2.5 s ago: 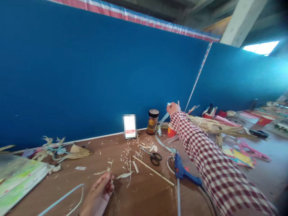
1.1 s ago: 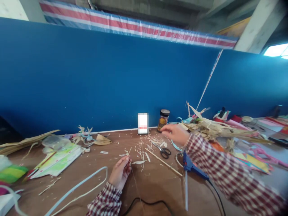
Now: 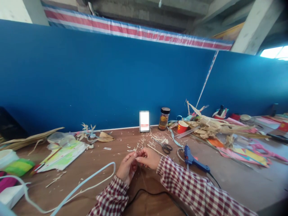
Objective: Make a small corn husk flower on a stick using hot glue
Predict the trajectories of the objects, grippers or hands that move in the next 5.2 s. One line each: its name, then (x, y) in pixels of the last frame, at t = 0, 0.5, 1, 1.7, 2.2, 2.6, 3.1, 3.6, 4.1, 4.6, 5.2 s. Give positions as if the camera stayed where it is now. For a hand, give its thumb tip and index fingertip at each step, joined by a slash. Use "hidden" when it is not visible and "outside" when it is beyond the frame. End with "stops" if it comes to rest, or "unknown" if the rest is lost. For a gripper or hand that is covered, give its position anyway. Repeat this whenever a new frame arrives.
blue hot glue gun: (190, 158) (190, 158) (190, 158) (190, 158) (190, 157) (190, 157) (198, 152) (210, 145) (169, 145) (170, 136) (158, 150)
right hand: (137, 158)/(138, 157) (140, 162)/(141, 164) (157, 166)/(156, 164) (154, 175)/(152, 171) (194, 161)/(193, 156) (196, 164)/(195, 159) (204, 158)/(202, 153) (206, 152)/(208, 150) (166, 155)/(164, 152) (167, 144)/(164, 146) (159, 157)/(153, 157)

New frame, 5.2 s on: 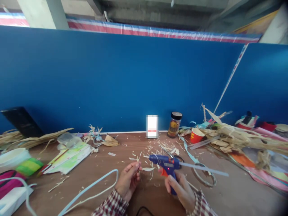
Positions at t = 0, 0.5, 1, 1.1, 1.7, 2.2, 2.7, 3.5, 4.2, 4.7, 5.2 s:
blue hot glue gun: (167, 164) (164, 168) (162, 167) stops
right hand: (168, 175)/(161, 173) (166, 181)/(164, 191) (165, 178)/(163, 187) (165, 179)/(162, 185) (165, 178)/(162, 187) (165, 178)/(162, 186) (165, 177)/(162, 183) (166, 178)/(164, 188) (165, 178)/(164, 188) (165, 179)/(165, 190) (165, 179)/(164, 186)

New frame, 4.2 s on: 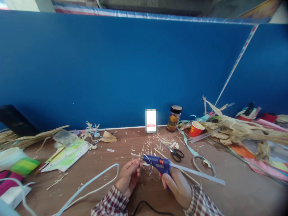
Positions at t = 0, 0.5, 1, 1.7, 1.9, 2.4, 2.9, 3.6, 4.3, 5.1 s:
blue hot glue gun: (160, 164) (159, 165) (159, 165) (180, 153) (205, 160) (209, 169) stops
small corn husk petal: hidden hidden hidden hidden hidden hidden (145, 162) (146, 160) (141, 152) (142, 152)
left hand: (140, 161)/(140, 160) (138, 161)/(139, 158) (138, 161)/(139, 159) (138, 162)/(138, 159) (138, 162)/(139, 159) (137, 160)/(137, 157) (135, 158)/(135, 156) (136, 160)/(137, 157) (138, 160)/(139, 159) (141, 161)/(141, 161)
right hand: (165, 173)/(164, 183) (164, 174)/(164, 185) (164, 175)/(163, 181) (184, 163)/(183, 150) (211, 171)/(208, 160) (205, 177)/(198, 174) (148, 165)/(147, 165) (149, 157)/(148, 159) (142, 154)/(143, 156) (142, 155)/(143, 156)

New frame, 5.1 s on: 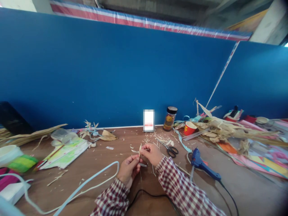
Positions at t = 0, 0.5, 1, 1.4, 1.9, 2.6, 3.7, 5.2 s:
corn husk flower on a thin stick: (139, 154) (139, 154) (139, 154) (139, 154) (139, 154) (139, 155) (140, 150) (148, 148)
left hand: (140, 157)/(140, 156) (140, 157)/(140, 157) (141, 157)/(141, 157) (141, 157)/(141, 158) (140, 156)/(140, 158) (141, 157)/(141, 160) (142, 154)/(141, 154) (151, 154)/(150, 151)
right hand: (141, 151)/(141, 152) (140, 151)/(141, 152) (141, 151)/(142, 153) (141, 151)/(141, 153) (141, 152)/(141, 152) (140, 155)/(139, 156) (144, 153)/(140, 150) (151, 150)/(149, 152)

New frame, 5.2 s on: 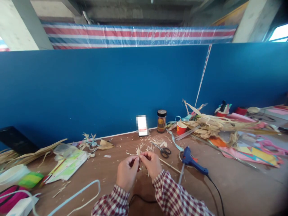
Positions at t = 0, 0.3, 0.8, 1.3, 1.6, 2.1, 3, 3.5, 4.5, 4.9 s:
corn husk flower on a thin stick: (138, 153) (137, 151) (135, 153) (135, 153) (134, 153) (134, 155) (135, 155) (136, 154) (134, 158) (132, 158)
left hand: (139, 158)/(141, 155) (137, 156)/(138, 153) (135, 157)/(135, 156) (136, 159)/(137, 156) (133, 158)/(136, 156) (122, 158)/(134, 159) (127, 161)/(136, 157) (133, 161)/(137, 157) (133, 163)/(134, 160) (132, 164)/(133, 162)
right hand: (140, 155)/(140, 157) (139, 153)/(138, 154) (137, 155)/(136, 156) (137, 156)/(136, 158) (137, 156)/(134, 157) (136, 157)/(135, 160) (137, 157)/(136, 160) (138, 156)/(137, 160) (135, 160)/(134, 162) (134, 161)/(138, 158)

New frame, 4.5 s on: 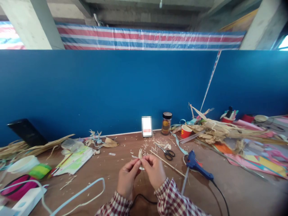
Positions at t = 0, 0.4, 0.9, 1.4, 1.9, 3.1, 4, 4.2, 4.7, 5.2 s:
corn husk flower on a thin stick: (140, 157) (138, 157) (137, 158) (136, 160) (130, 156) (134, 155) (131, 151) (131, 150) (130, 152) (137, 157)
left hand: (140, 162)/(140, 159) (138, 163)/(139, 161) (139, 164)/(141, 162) (139, 166)/(140, 165) (132, 162)/(131, 160) (135, 160)/(134, 159) (134, 156)/(133, 155) (134, 155)/(135, 156) (134, 156)/(134, 159) (140, 162)/(139, 164)
right hand: (142, 159)/(141, 161) (141, 160)/(144, 157) (140, 160)/(144, 157) (139, 162)/(144, 159) (143, 161)/(144, 157) (139, 163)/(139, 164) (133, 160)/(134, 157) (134, 159)/(140, 156) (133, 161)/(138, 157) (138, 150)/(138, 155)

